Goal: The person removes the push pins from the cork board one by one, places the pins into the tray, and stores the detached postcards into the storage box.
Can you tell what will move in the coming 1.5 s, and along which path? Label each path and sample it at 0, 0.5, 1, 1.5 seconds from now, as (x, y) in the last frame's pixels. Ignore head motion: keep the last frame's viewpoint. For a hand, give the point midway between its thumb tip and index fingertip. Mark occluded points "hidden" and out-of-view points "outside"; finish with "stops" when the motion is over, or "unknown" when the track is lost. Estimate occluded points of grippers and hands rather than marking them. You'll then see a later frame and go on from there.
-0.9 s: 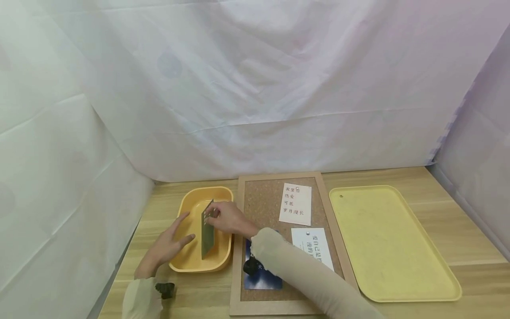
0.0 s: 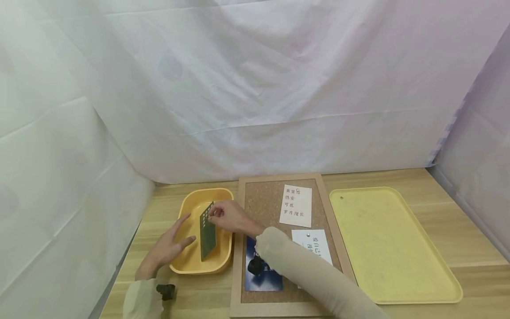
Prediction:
right hand: (208, 220) (211, 219) (226, 215) (248, 208)

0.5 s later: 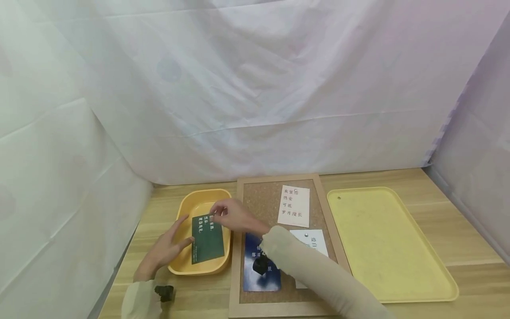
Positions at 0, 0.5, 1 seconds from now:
right hand: (210, 220) (225, 216) (246, 208)

